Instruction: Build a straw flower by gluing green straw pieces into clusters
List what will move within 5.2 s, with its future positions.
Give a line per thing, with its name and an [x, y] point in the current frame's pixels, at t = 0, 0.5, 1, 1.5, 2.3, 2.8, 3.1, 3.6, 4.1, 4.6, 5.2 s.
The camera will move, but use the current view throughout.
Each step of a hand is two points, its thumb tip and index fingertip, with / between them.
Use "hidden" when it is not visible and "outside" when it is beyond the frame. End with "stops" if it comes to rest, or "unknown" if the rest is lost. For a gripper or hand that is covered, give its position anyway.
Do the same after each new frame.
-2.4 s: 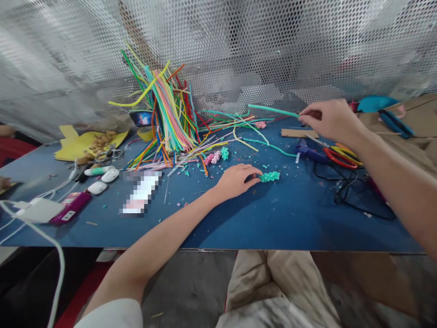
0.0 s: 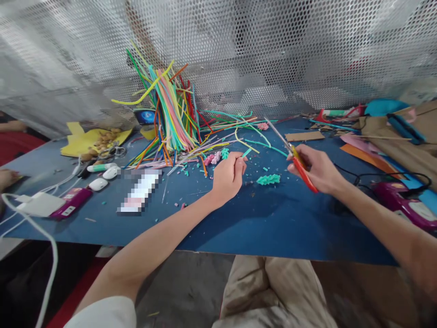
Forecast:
green pipe-cleaner straw: [243, 157] [245, 160] [248, 162] [248, 162] [248, 161] [241, 167] [236, 171] [230, 176] stops
red and yellow scissors: [295, 159] [277, 177] [276, 179] [277, 179] [279, 179] [282, 179] [293, 158] [332, 136] [337, 152] [344, 154] [355, 155]
left hand: [241, 160]/[245, 162] [243, 164]/[247, 165] [245, 167]/[246, 174] [245, 167]/[246, 174] [245, 166]/[245, 172] [246, 167]/[248, 171] [250, 169]/[251, 169] [204, 142]/[203, 144] [200, 149]/[203, 149] [199, 149]/[203, 151] [203, 158]/[206, 154]
right hand: [285, 168]/[294, 162] [272, 188]/[276, 175] [271, 192]/[278, 183] [270, 192]/[284, 184] [274, 184]/[286, 183] [276, 183]/[294, 183] [284, 166]/[305, 168] [328, 142]/[347, 137] [329, 145]/[340, 138] [318, 156]/[314, 150] [314, 160]/[314, 154]

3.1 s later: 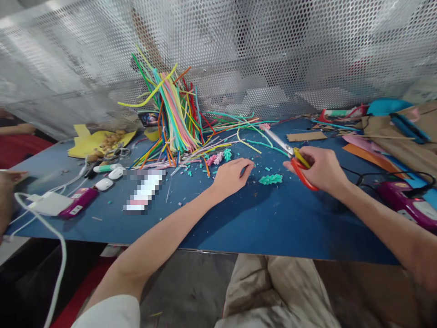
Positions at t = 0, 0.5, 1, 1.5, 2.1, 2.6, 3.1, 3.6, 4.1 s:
red and yellow scissors: [295, 158] [334, 135] [340, 152] [346, 153] [355, 154] stops
blue hot glue gun: [315, 158] [315, 158] [315, 158] [315, 158] [313, 157] [314, 153] [317, 142] [314, 144] [312, 145]
left hand: [252, 168]/[254, 169] [207, 143]/[206, 144] [203, 150]/[206, 150] [202, 150]/[206, 151] [206, 158]/[208, 154] [204, 152]/[204, 153] [204, 156]/[206, 155] [202, 152]/[204, 151] [201, 147]/[203, 145]
right hand: [286, 166]/[307, 167] [331, 141]/[350, 136] [332, 145]/[342, 138] [321, 155]/[316, 150] [317, 159]/[316, 154] [312, 159]/[316, 148] [312, 149]/[312, 135] [308, 151]/[307, 137] [305, 153]/[305, 141]

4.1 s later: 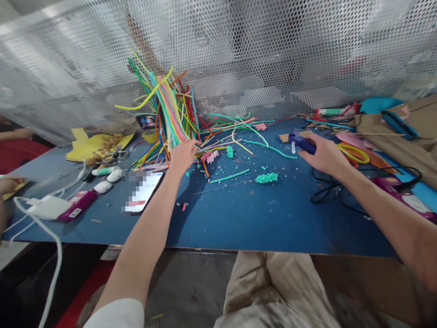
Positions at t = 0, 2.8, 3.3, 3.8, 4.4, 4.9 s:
blue hot glue gun: [303, 143] [297, 167] [297, 164] [298, 160] [306, 155] [300, 152]
left hand: [198, 148]/[200, 146] [256, 169]/[255, 171] [257, 170]/[256, 172] [256, 171]/[256, 171] [256, 170]/[257, 170] [265, 179]/[265, 178]
right hand: [299, 151]/[300, 139] [291, 177]/[293, 178] unknown

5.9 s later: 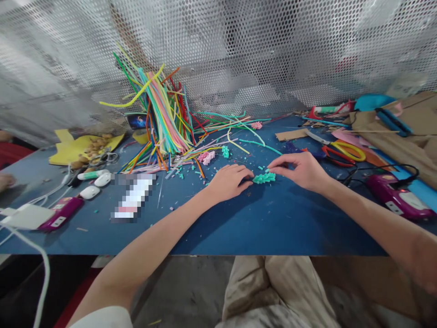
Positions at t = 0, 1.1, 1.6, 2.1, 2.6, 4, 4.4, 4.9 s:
long green straw flower cluster: [264, 178] [269, 176] [272, 175] [267, 173] [267, 171] [267, 168] stops
left hand: [252, 182]/[252, 179] [254, 177]/[258, 176] [257, 178]/[260, 175] [256, 177]/[259, 174] [254, 176]/[257, 174] [247, 172]/[253, 169] stops
right hand: [272, 170]/[269, 170] [274, 165]/[276, 165] [274, 161]/[278, 162] [271, 170]/[271, 169] [270, 172]/[270, 172] [284, 167]/[285, 166] [283, 166]/[284, 165] [285, 166]/[283, 162]

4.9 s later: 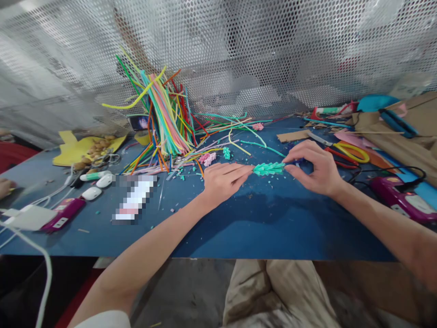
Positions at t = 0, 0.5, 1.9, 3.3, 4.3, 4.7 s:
long green straw flower cluster: [269, 169] [268, 169] [267, 168] [264, 162] [279, 164] [272, 158]
left hand: [249, 173]/[253, 170] [249, 173]/[254, 170] [251, 173]/[254, 170] [249, 167]/[250, 166] [260, 176]/[258, 174] [253, 171]/[254, 168]
right hand: [287, 168]/[285, 164] [285, 169]/[284, 168] [295, 152]/[295, 151] [282, 164]/[282, 164] [264, 176]/[266, 173] [266, 174]/[267, 177]

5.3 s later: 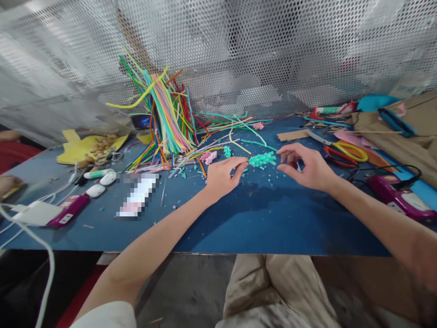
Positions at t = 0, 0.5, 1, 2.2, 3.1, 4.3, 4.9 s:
long green straw flower cluster: [263, 159] [265, 161] [265, 162] [266, 169] [265, 171] [265, 168] [260, 155]
left hand: [245, 165]/[248, 162] [248, 166]/[250, 164] [247, 167]/[250, 164] [253, 172]/[256, 169] [253, 173]/[254, 171] [248, 170]/[250, 170] [243, 162]/[244, 162]
right hand: [280, 169]/[279, 156] [279, 168]/[280, 167] [281, 167]/[279, 166] [273, 174]/[271, 171] [275, 175]/[270, 172] [282, 165]/[281, 163] [273, 166]/[278, 168]

